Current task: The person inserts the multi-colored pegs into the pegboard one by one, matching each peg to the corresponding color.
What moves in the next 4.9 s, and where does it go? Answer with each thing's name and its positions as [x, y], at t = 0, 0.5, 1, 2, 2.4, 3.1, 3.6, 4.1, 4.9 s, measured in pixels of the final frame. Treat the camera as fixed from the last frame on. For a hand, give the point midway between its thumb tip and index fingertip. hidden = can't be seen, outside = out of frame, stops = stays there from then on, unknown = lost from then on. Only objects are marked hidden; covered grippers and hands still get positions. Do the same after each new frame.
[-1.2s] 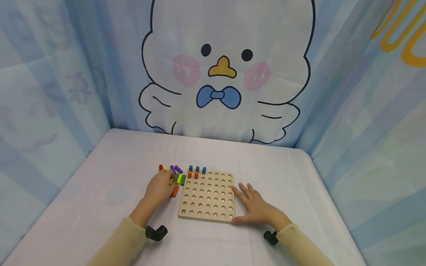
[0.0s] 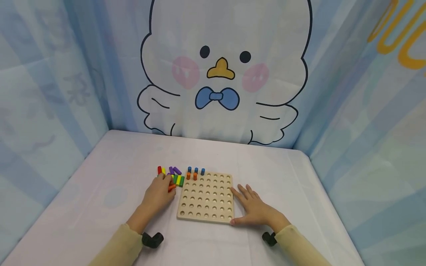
orange peg: [172, 188] [178, 180] [183, 175] [200, 177] stops
left hand: [176, 186] [186, 176] [190, 174] [199, 172] [202, 172] [204, 175] [204, 175] [199, 172] [174, 175]

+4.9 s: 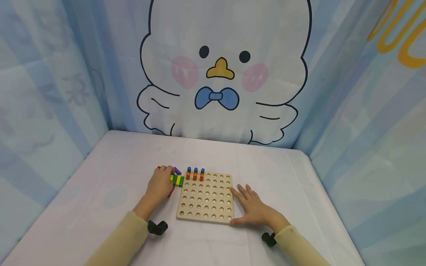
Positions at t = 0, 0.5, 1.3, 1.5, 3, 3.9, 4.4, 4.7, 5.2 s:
left hand: [174, 175] [173, 177] [172, 177] [172, 178] [189, 177] [191, 178] [189, 174] [182, 169] [174, 168]

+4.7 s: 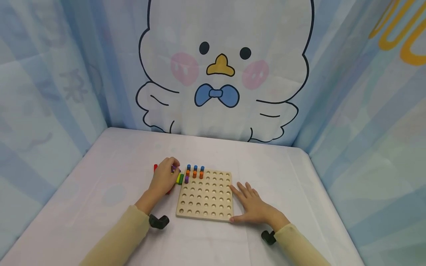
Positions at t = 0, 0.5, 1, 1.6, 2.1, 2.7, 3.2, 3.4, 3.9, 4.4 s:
purple peg: [170, 167] [170, 168] [170, 167] [170, 168] [174, 172] [185, 176] [193, 179] stops
left hand: [182, 167] [173, 166] [173, 167] [175, 168] [181, 170] [192, 173] [196, 175] stops

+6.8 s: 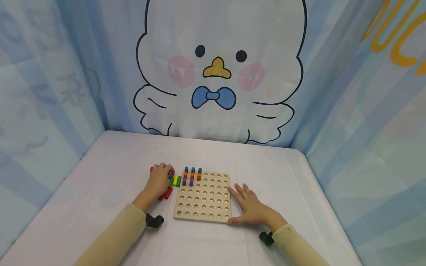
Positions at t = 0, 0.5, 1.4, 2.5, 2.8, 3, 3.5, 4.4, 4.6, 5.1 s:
purple peg: [170, 174] [174, 172] [183, 171] [198, 180] stops
left hand: [173, 174] [178, 171] [190, 171] [198, 178] [199, 179] [199, 179] [199, 180] [178, 173] [175, 176] [169, 180]

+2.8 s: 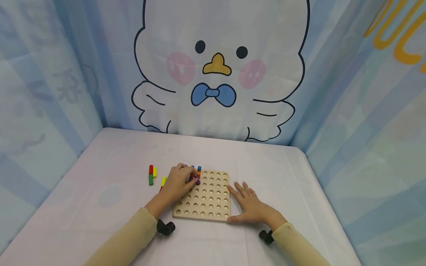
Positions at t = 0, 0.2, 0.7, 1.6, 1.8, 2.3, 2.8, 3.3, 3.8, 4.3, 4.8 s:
yellow peg: [164, 181] [164, 181] [164, 181] [164, 181] [164, 181] [164, 180] [163, 181] [164, 183] [162, 182] [169, 179] [174, 181]
left hand: [199, 178] [199, 178] [199, 179] [177, 172] [174, 174] [168, 178] [166, 182] [168, 183] [168, 183] [174, 178] [179, 180]

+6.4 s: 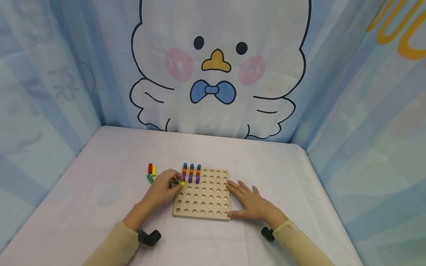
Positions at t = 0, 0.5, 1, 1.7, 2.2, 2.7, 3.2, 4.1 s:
yellow peg: [174, 177] [174, 177] [174, 177] [174, 177] [173, 176] [174, 176] [179, 174] [190, 187]
left hand: [184, 182] [179, 175] [179, 174] [178, 175] [178, 175] [180, 176] [183, 174] [191, 182]

